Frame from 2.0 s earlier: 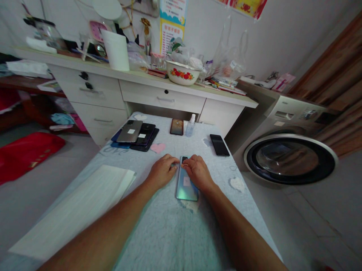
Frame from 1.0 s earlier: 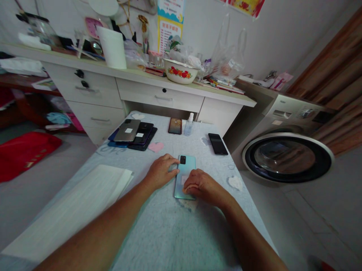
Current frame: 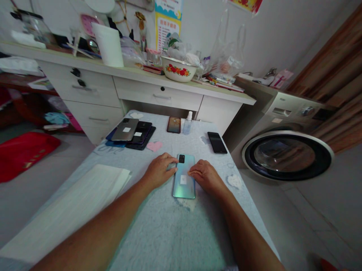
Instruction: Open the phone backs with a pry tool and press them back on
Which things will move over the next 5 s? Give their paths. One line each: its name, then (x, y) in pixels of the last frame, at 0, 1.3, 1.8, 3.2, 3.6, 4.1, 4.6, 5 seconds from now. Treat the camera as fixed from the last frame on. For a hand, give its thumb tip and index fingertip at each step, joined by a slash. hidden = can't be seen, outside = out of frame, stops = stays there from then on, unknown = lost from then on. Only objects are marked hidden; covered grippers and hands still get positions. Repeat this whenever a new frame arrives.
small thin pry tool: (189, 173) (189, 174) (187, 170) (194, 195) (191, 178) (189, 189) (187, 169) (186, 160)
right hand: (190, 173)/(189, 175) (190, 174)/(189, 176) (188, 170)/(187, 171) (197, 196)/(196, 198) (193, 179)/(192, 179) (190, 190)/(189, 192) (188, 169)/(187, 171) (187, 160)/(186, 161)

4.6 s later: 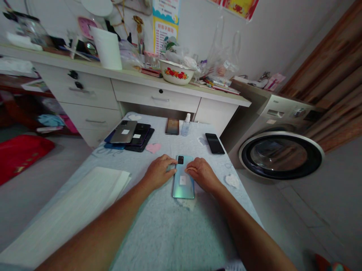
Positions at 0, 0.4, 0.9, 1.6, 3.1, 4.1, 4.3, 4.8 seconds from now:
small thin pry tool: (186, 170) (185, 161) (181, 167) (191, 161) (181, 174) (175, 178) (173, 184) (172, 183)
right hand: (187, 170)/(186, 172) (186, 161)/(185, 162) (182, 167)/(181, 168) (192, 161)/(191, 162) (182, 174)/(181, 176) (176, 178)/(175, 180) (174, 183)/(173, 187) (174, 181)/(173, 185)

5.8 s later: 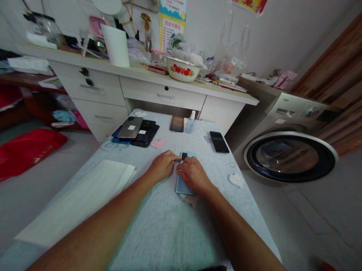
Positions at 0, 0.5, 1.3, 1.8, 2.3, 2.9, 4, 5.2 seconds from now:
small thin pry tool: (178, 171) (176, 191) (183, 193) (182, 194) (194, 195) (183, 195) (191, 195) (177, 194)
left hand: (173, 162)/(182, 161) (176, 164)/(182, 161) (176, 165)/(182, 161) stops
right hand: (178, 171)/(178, 174) (177, 189)/(176, 193) (186, 193)/(185, 195) (185, 193)/(185, 194) (199, 194)/(197, 195) (186, 192)/(185, 193) (194, 192)/(194, 192) (180, 192)/(179, 191)

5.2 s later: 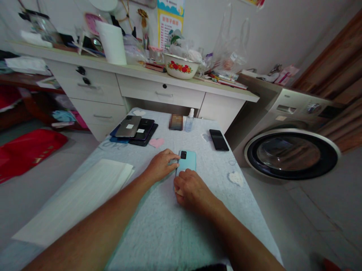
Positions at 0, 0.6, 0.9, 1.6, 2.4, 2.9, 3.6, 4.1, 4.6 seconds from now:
small thin pry tool: (176, 193) (179, 192) (187, 193) (195, 187) (188, 167) (180, 184) (191, 162) (185, 171) (190, 183)
right hand: (179, 191)/(178, 190) (181, 190)/(181, 189) (189, 190)/(190, 190) (199, 187)/(199, 189) (190, 167)/(188, 169) (183, 184)/(180, 186) (191, 162)/(190, 163) (187, 172)/(183, 171) (193, 182)/(189, 187)

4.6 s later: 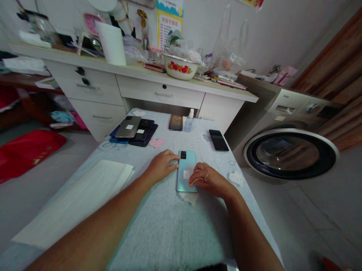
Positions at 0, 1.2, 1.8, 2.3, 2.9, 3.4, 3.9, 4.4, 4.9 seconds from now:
small thin pry tool: (191, 184) (195, 189) (193, 174) (191, 175) (195, 191) (195, 170) (195, 158) (196, 161) (196, 167)
right hand: (194, 182)/(189, 187) (199, 189)/(197, 191) (195, 174)/(193, 174) (194, 174)/(191, 176) (198, 193)/(195, 195) (197, 171)/(194, 171) (197, 158)/(195, 158) (198, 161)/(197, 163) (198, 166)/(197, 168)

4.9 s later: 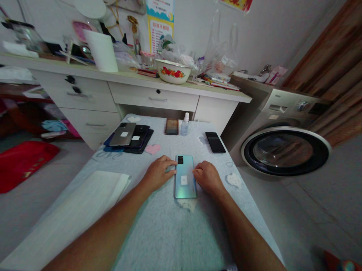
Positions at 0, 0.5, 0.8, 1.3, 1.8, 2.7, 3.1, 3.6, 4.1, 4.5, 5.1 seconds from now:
small thin pry tool: (193, 172) (194, 167) (194, 174) (196, 185) (196, 194) (187, 174) (183, 185) (179, 178) (174, 200) (183, 191) (178, 166)
right hand: (196, 171)/(195, 173) (195, 166)/(194, 169) (197, 174)/(196, 176) (202, 185)/(200, 192) (202, 194)/(202, 201) (188, 175)/(187, 176) (185, 185)/(183, 187) (180, 178)/(178, 178) (178, 199)/(180, 206) (186, 189)/(185, 195) (179, 166)/(178, 167)

